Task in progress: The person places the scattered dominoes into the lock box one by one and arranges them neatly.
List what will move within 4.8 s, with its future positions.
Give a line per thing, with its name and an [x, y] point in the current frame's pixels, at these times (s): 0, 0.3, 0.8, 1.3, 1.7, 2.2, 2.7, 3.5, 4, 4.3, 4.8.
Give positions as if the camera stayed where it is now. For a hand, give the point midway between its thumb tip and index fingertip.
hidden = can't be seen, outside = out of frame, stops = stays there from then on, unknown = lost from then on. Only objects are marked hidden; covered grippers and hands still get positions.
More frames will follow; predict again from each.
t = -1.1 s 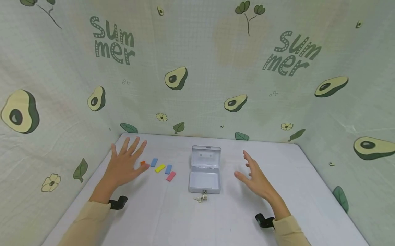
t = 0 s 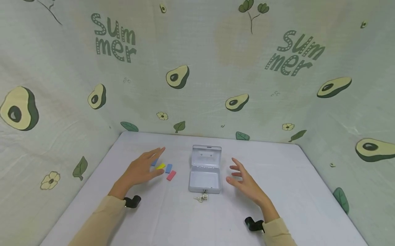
left hand: [162, 161] [166, 164] [171, 169] [172, 172] [172, 174] [172, 176] stops
right hand: [231, 170] [228, 172] [226, 175] [224, 178] [223, 179] stops

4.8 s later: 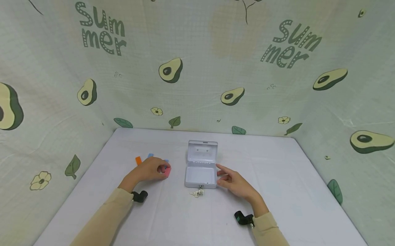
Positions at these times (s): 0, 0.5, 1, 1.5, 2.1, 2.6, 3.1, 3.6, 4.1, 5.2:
pink domino: [167, 172] [168, 172] [172, 168] [175, 165] [182, 164] [193, 164] [199, 167] [204, 170] [208, 173] [211, 175]
left hand: [166, 174] [167, 175] [172, 171] [176, 168] [183, 167] [194, 167] [201, 169] [206, 173] [210, 175] [214, 177]

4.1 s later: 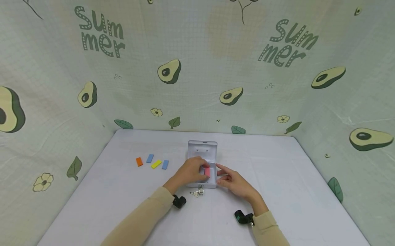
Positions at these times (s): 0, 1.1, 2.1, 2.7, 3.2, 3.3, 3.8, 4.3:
left hand: [209, 175] [214, 177] [215, 178] [215, 178] [210, 173] [208, 172] [201, 164] [192, 160]

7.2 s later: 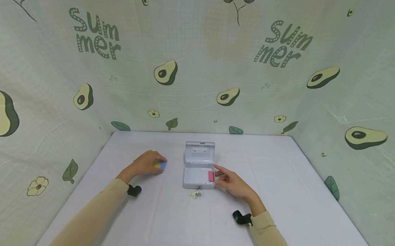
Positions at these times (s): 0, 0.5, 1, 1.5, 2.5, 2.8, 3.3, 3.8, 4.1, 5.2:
light blue domino: [163, 165] [163, 165] [163, 165] [165, 165] [173, 162] [176, 162] [181, 162] [186, 164] [188, 165] [197, 169]
left hand: [164, 169] [163, 169] [163, 169] [166, 167] [174, 165] [177, 165] [182, 166] [188, 168] [190, 168] [199, 172]

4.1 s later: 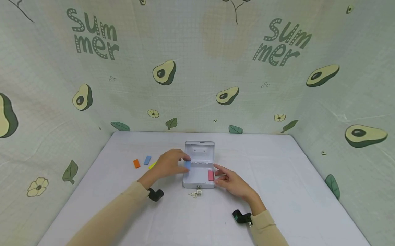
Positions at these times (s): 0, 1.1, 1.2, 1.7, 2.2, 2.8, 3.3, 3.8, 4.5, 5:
light blue domino: [188, 165] [197, 168] [197, 168] [200, 170] [202, 173] [204, 174] stops
left hand: [190, 168] [199, 172] [199, 172] [202, 174] [205, 176] [207, 177] stops

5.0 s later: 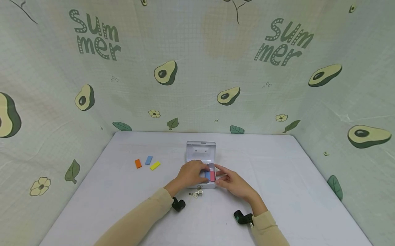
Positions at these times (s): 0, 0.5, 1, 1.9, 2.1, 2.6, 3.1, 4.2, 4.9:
left hand: [210, 179] [210, 179] [210, 179] [210, 179] [209, 177] [202, 171] [191, 166] [167, 167] [159, 169]

